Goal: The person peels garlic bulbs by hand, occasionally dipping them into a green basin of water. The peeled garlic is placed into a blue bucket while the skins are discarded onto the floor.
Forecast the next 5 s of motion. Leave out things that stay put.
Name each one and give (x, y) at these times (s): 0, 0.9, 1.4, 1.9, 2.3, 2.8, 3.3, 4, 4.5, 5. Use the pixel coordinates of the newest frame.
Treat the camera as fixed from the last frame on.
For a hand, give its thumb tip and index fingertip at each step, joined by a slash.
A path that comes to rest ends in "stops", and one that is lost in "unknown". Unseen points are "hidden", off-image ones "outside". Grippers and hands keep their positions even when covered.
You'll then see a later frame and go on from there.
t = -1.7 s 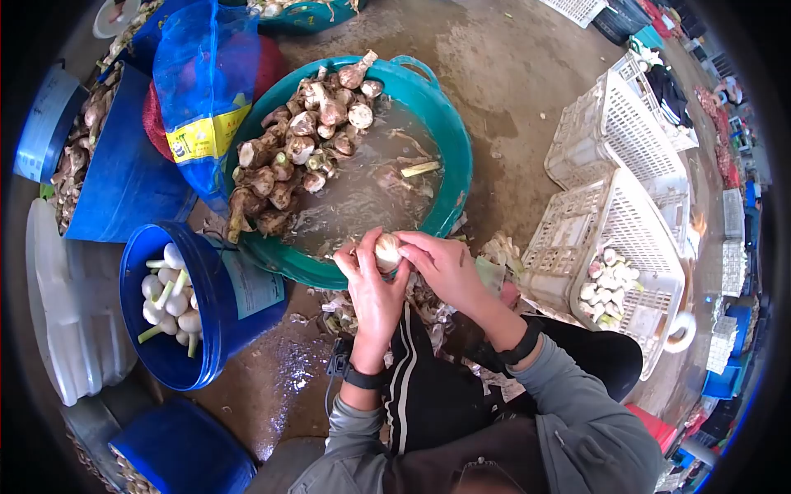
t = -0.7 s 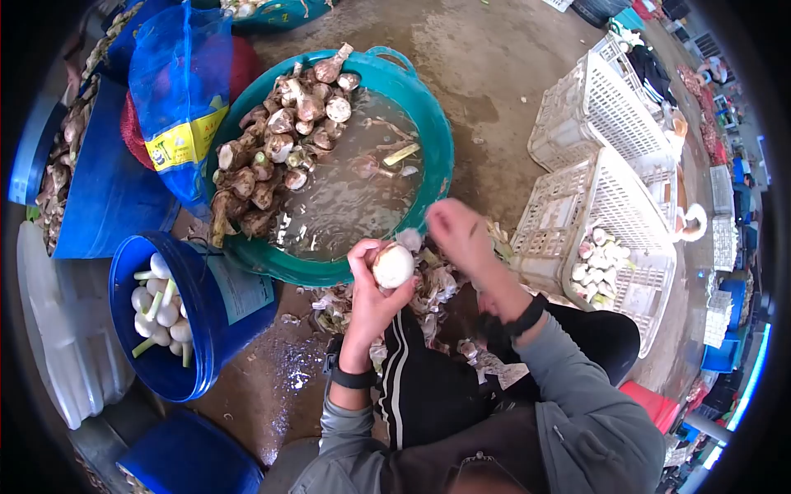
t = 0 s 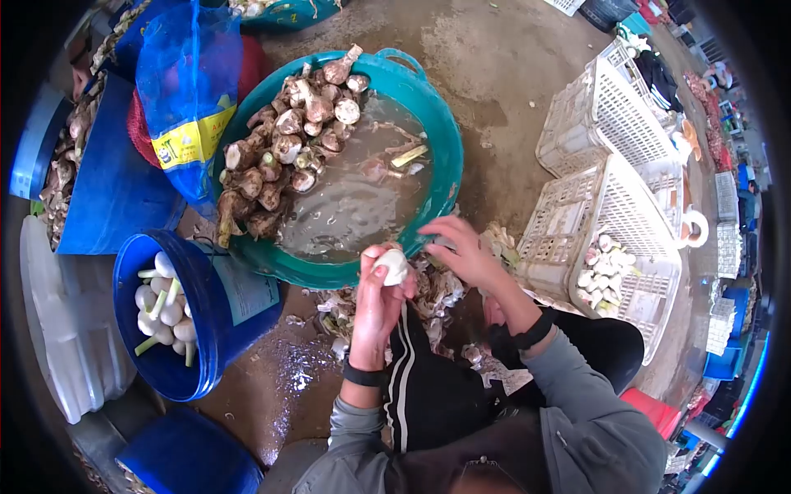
round garlic bulb: (391, 267) (386, 262) (393, 259) (400, 254) (416, 274) (464, 333) (582, 361) hidden hidden hidden
left hand: (381, 261)/(385, 247) (394, 279)/(375, 236) (399, 266)/(386, 239) (394, 268)/(389, 227) (426, 286)/(399, 237) (450, 334)/(429, 280) (582, 379)/(602, 308) (282, 207)/(269, 183) (324, 219)/(334, 204) (369, 231)/(329, 196)
right hand: (441, 235)/(435, 223) (405, 257)/(403, 249) (416, 244)/(418, 242) (462, 225)/(462, 207) (450, 236)/(452, 220) (509, 340)/(522, 331) (487, 258)/(489, 250) (429, 199)/(415, 194) (327, 158)/(319, 153) (359, 188)/(352, 190)

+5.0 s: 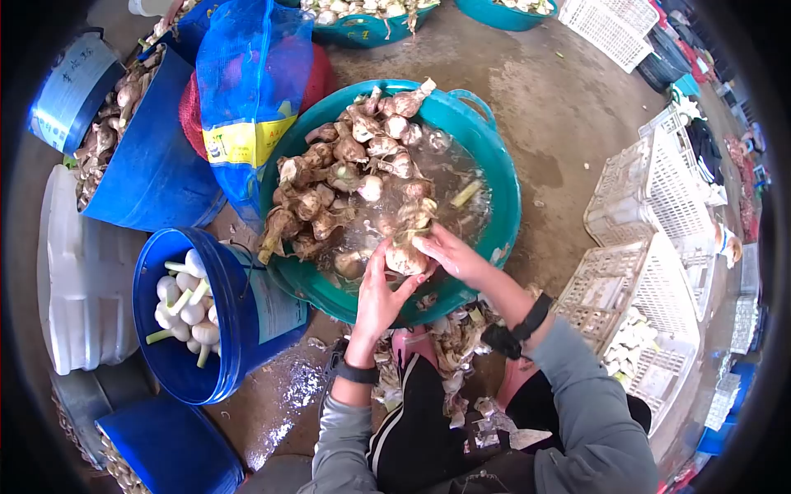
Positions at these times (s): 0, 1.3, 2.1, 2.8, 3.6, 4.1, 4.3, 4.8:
garlic bulb with stalk: (407, 254) (441, 315) (417, 324) (404, 312) hidden hidden hidden hidden
garlic bulb with stalk: hidden hidden hidden hidden (421, 233) (427, 300) (426, 303) (408, 324)
left hand: (421, 282)/(387, 239) (422, 324)/(410, 291) (428, 311)/(414, 286) (374, 299)/(400, 281) (326, 290)/(308, 255) (448, 344)/(434, 302) (451, 362)/(439, 331) (420, 375)/(399, 337)
right hand: (419, 237)/(409, 235) (447, 318)/(442, 306) (456, 337)/(451, 308) (532, 304)/(521, 302) (428, 238)/(430, 235) (441, 319)/(443, 304) (444, 338)/(455, 327) (432, 360)/(417, 351)

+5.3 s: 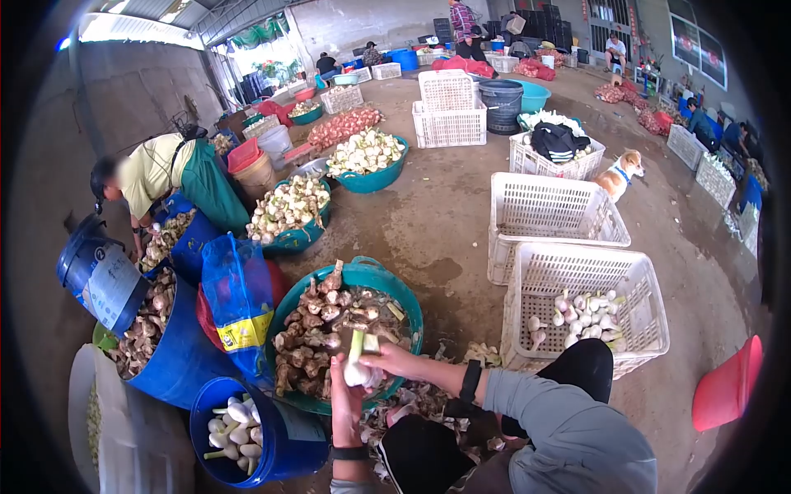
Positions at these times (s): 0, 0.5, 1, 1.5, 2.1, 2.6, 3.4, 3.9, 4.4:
garlic bulb with stalk: (357, 368) (347, 368) (369, 359) (381, 313) (380, 371) (356, 381) (238, 410) stops
garlic bulb with stalk: hidden hidden hidden hidden hidden hidden (362, 342) (365, 361) (360, 365)
left hand: (335, 363)/(344, 355) (347, 372)/(342, 360) (365, 360)/(342, 346) (368, 365)/(332, 346) (361, 370)/(346, 359) (320, 378)/(332, 367) (349, 368)/(334, 347) (379, 372)/(353, 353) (370, 374)/(346, 355)
right hand: (360, 361)/(354, 361) (356, 356)/(354, 359) (366, 344)/(358, 343) (384, 307)/(378, 308) (363, 331)/(357, 337) (395, 322)/(396, 331) (373, 343)/(375, 336) (363, 354)/(368, 353) (366, 352)/(364, 358)

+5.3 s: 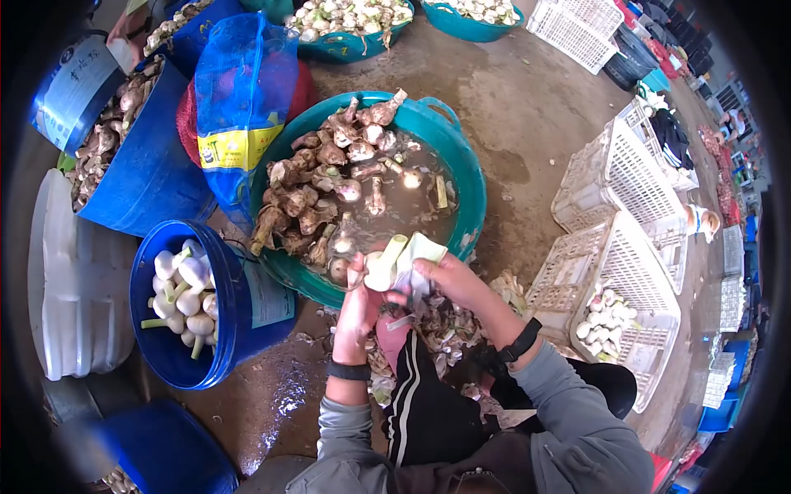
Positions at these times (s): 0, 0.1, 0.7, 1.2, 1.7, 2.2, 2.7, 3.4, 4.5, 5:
garlic bulb with stalk: (382, 270) (397, 270) (397, 284) (388, 284) (243, 312) hidden hidden hidden hidden hidden
garlic bulb with stalk: hidden hidden hidden hidden hidden (365, 212) (388, 273) (376, 304) (382, 301) (365, 297)
left hand: (353, 257)/(384, 251) (360, 260)/(370, 247) (390, 279)/(391, 261) (359, 268)/(375, 257) (217, 295)/(216, 275) (351, 251)/(330, 223) (399, 300)/(375, 260) (338, 289)/(373, 263) (381, 296)/(370, 283) (335, 281)/(355, 269)
right hand: (414, 263)/(400, 257) (417, 258)/(405, 247) (432, 230)/(420, 240) (454, 282)/(454, 269) (463, 253)/(457, 248) (366, 205)/(360, 204) (399, 271)/(407, 270) (397, 296)/(401, 304) (405, 285)/(394, 287) (504, 242)/(495, 255)

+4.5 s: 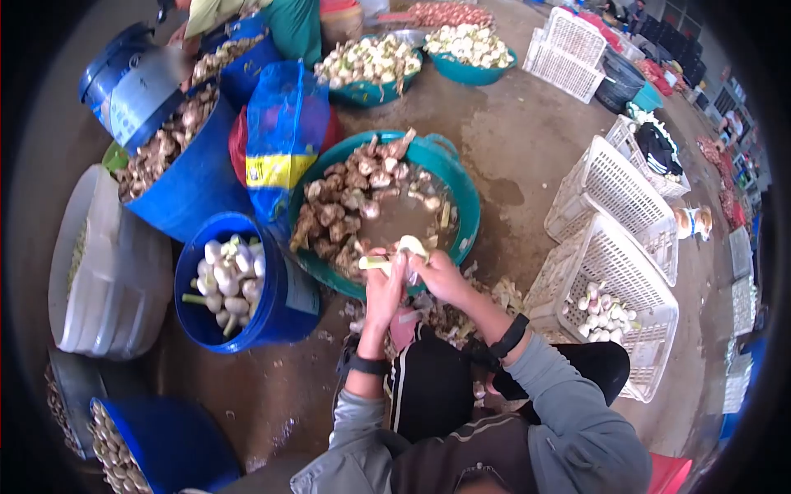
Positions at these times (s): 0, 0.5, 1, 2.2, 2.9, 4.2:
left hand: (392, 253)/(385, 251) (359, 258)/(375, 249) (271, 233)/(260, 209) (403, 269)/(384, 243) (394, 255)/(395, 254) (384, 245)/(381, 234)
right hand: (410, 251)/(402, 256) (474, 214)/(469, 224) (406, 265)/(405, 264) (406, 254)/(401, 252) (410, 253)/(404, 258) (444, 244)/(441, 242)

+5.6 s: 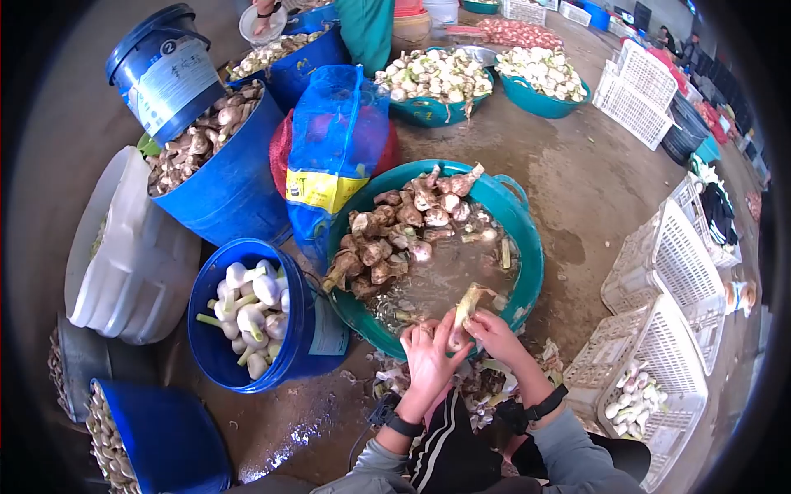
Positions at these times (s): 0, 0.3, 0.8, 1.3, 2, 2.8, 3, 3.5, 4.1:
garlic bulb with stalk: (462, 324) (465, 330) (441, 325) (451, 329) (451, 340) (437, 338) (443, 348) (417, 333) (293, 264)
left hand: (468, 345)/(452, 311) (467, 346)/(453, 312) (456, 343)/(440, 314) (437, 333)/(435, 309) (418, 329)/(435, 319) (449, 336)/(430, 318) (455, 356)/(447, 329) (396, 320)/(414, 313) (343, 298)/(325, 278)
right hand: (465, 324)/(458, 321) (467, 325)/(463, 320) (457, 316)/(449, 317) (467, 312)/(457, 315) (452, 328)/(444, 326) (453, 330)/(445, 317) (475, 307)/(466, 308) (479, 347)/(476, 339) (477, 245)/(472, 236)

